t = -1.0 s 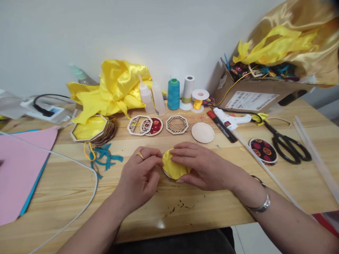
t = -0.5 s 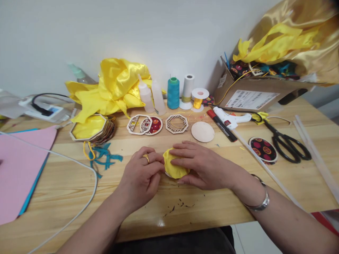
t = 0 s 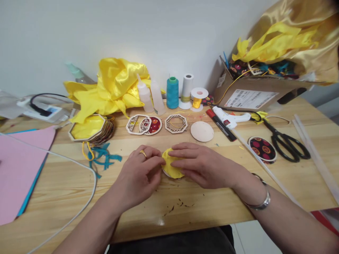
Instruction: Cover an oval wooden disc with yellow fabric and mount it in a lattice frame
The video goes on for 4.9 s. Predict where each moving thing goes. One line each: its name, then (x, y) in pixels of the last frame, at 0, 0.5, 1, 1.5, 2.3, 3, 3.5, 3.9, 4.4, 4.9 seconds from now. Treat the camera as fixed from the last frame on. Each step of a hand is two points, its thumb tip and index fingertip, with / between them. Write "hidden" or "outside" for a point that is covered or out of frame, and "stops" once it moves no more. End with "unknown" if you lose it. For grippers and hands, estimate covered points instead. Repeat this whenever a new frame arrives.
left hand: (157, 168)/(167, 165) (160, 169)/(168, 171) (156, 171)/(167, 171) (151, 177)/(169, 176) (161, 171)/(169, 170) (165, 170)/(167, 163) (170, 174)/(170, 165) (170, 175)/(170, 165) (165, 168)/(167, 157) (169, 174)/(171, 158)
right hand: (182, 173)/(170, 168) (183, 173)/(173, 176) (183, 173)/(173, 177) (183, 172)/(173, 177) (184, 173)/(173, 178) (184, 158)/(175, 152) (183, 164)/(173, 156) (183, 165)/(173, 157) (190, 145)/(180, 142) (185, 161)/(170, 149)

